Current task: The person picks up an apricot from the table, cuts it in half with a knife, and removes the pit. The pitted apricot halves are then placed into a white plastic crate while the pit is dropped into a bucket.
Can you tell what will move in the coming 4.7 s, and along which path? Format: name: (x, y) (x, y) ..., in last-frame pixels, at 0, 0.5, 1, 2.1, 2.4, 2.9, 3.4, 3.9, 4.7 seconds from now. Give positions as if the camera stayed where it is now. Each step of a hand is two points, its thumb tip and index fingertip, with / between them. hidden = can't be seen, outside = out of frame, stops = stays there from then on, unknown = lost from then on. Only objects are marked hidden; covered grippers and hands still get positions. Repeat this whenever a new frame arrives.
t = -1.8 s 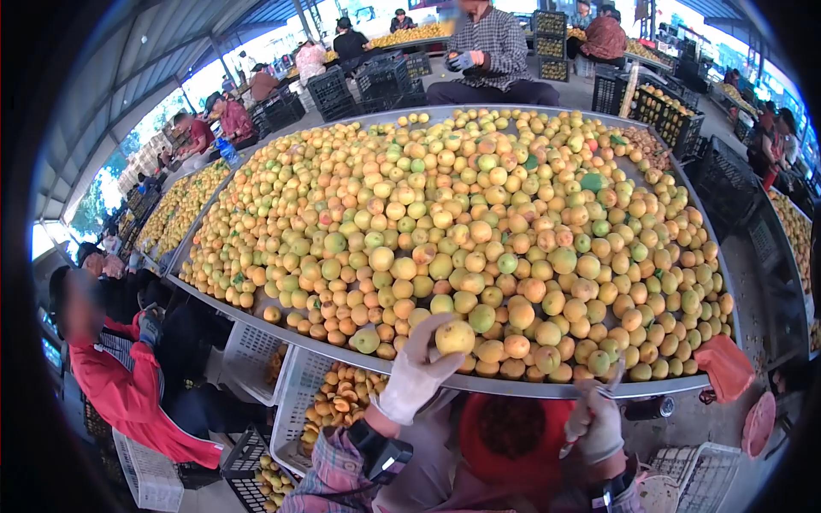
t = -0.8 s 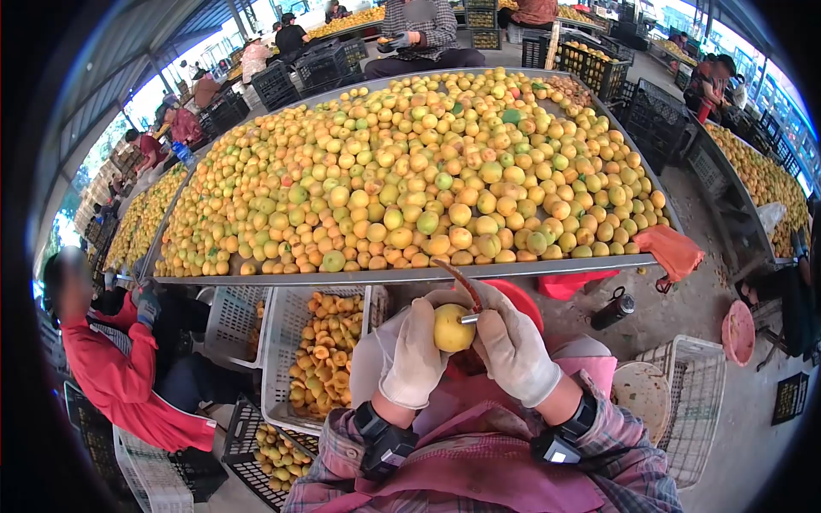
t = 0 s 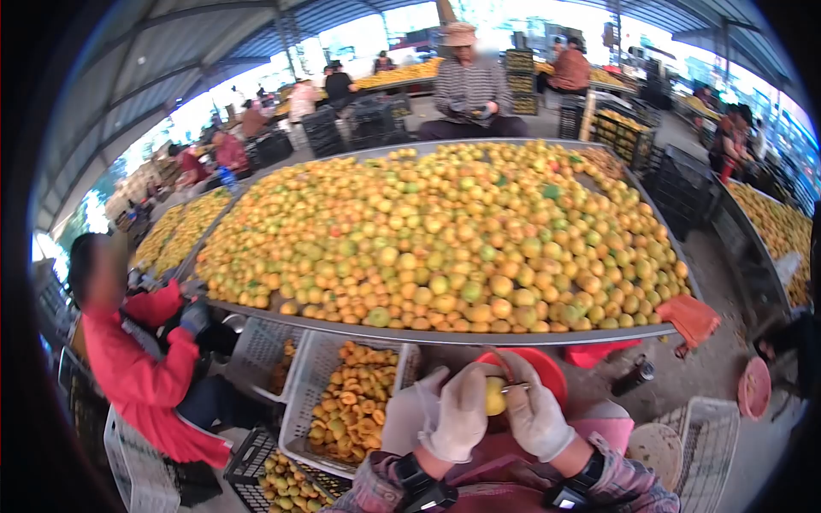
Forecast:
yellow apricot: (493, 395) (488, 390) (460, 375) (480, 388) (482, 389) (489, 381) (484, 368) stops
curved knife with red handle: (513, 385) (510, 386) (540, 380) (509, 402) (506, 404) (511, 398) hidden hidden (515, 391)
left hand: (492, 384)/(497, 377) (492, 380)/(488, 372) (424, 357)/(472, 361) (458, 371)/(485, 374) (476, 379)/(486, 373) (506, 392)/(493, 366) (488, 376)/(488, 355) (486, 372)/(490, 359) (504, 389)/(489, 360)
right hand: (508, 391)/(509, 355) (530, 363)/(516, 416) (524, 390)/(525, 390) (500, 409)/(508, 370) (494, 410)/(505, 370) (502, 405)/(510, 361) (500, 387)/(498, 355) (495, 385)/(496, 351) (500, 397)/(510, 354)

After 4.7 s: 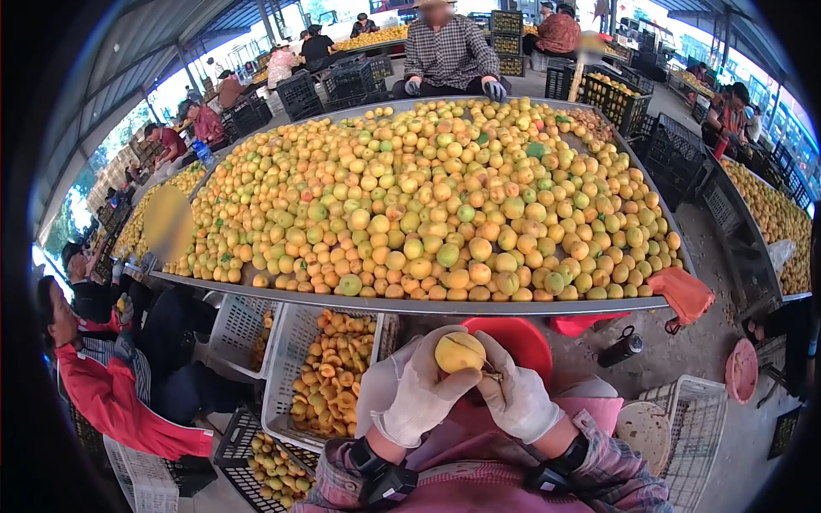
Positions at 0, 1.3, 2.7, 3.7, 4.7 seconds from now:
yellow apricot: (459, 353) (459, 361) (460, 401) (458, 387) (451, 383)
curved knife with red handle: (493, 374) (486, 378) hidden hidden (506, 414)
left hand: (479, 374)/(462, 339) (494, 385)/(461, 342) (478, 409)/(467, 379) (473, 402)/(450, 377) (460, 394)/(469, 371)
right hand: (476, 381)/(486, 332) (473, 387)/(485, 338) (463, 431)/(446, 383) (463, 421)/(447, 368) (484, 404)/(473, 360)

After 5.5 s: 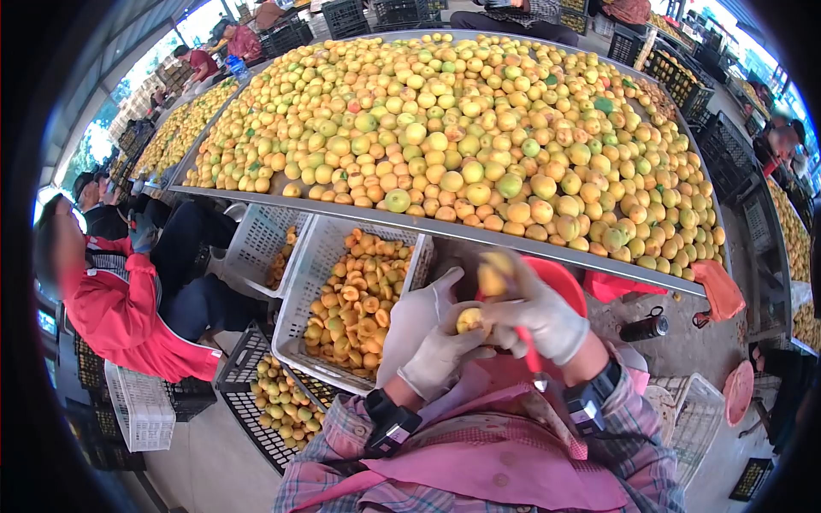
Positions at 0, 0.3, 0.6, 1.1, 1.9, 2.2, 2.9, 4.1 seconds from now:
yellow apricot: (471, 322) (447, 312) (456, 312) (458, 312) (480, 326) (490, 326) (510, 331) (520, 345)
curved knife with red handle: (527, 344) (505, 321) (494, 336) (529, 329) (534, 305) (569, 310) (637, 311) (613, 282)
left hand: (484, 332)/(485, 306) (461, 325)/(464, 291) (459, 326)/(469, 292) (467, 323)/(466, 283) (481, 325)/(499, 311) (499, 327)/(516, 308) (531, 349)/(533, 320) (521, 321)/(539, 317)
right hand: (493, 315)/(496, 256) (473, 284)/(487, 250) (460, 304)/(478, 270) (511, 306)/(518, 277) (539, 259)/(576, 211) (547, 285)/(539, 265) (613, 284)/(598, 297) (603, 252)/(580, 268)

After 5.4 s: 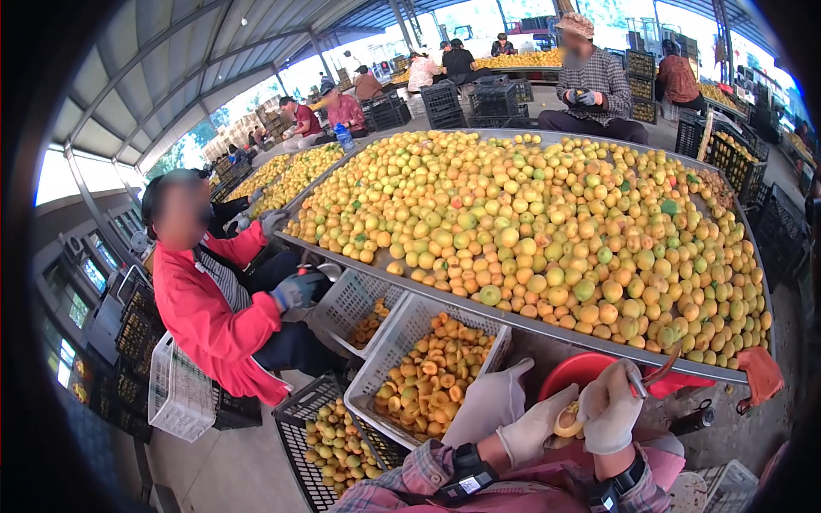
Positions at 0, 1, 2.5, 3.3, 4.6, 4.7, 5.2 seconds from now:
curved knife with red handle: (634, 386) (660, 388) (640, 377) (646, 367) (639, 373) (641, 369) (654, 378)
left hand: (576, 417)/(583, 404) (583, 422)/(590, 407) (574, 393)/(583, 416) (579, 414)/(588, 415) (577, 441)/(590, 420) (584, 440)/(591, 420) (590, 431)/(596, 409)
right hand: (602, 379)/(598, 394) (618, 383)/(634, 385) (609, 370)/(614, 392) (649, 350)/(628, 381) (624, 363)/(613, 392) (636, 358)/(616, 390) (624, 371)/(625, 384)

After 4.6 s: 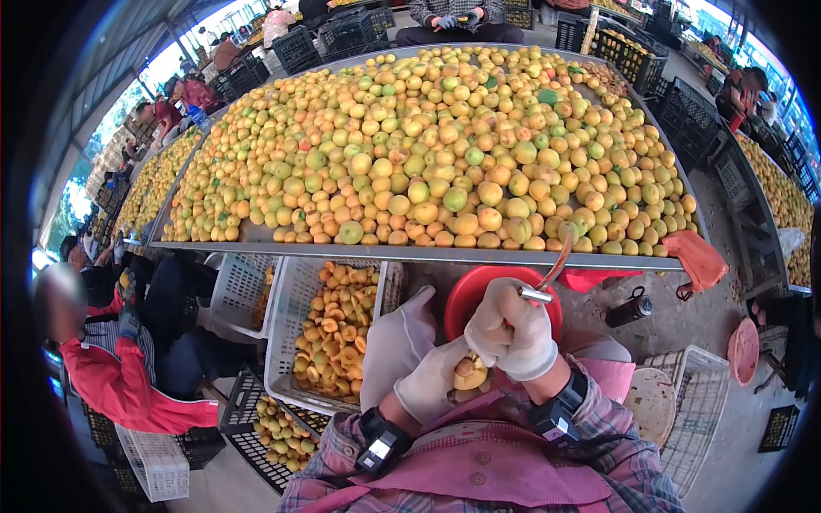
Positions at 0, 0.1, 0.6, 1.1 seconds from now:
yellow apricot: (470, 372) (468, 373) (477, 349) (465, 353)
curved knife with red handle: (530, 296) (532, 292) (555, 300) (516, 312)
right hand: (504, 288)/(501, 327) (517, 279)/(504, 324) (507, 297)/(514, 314) (467, 311)/(480, 327)

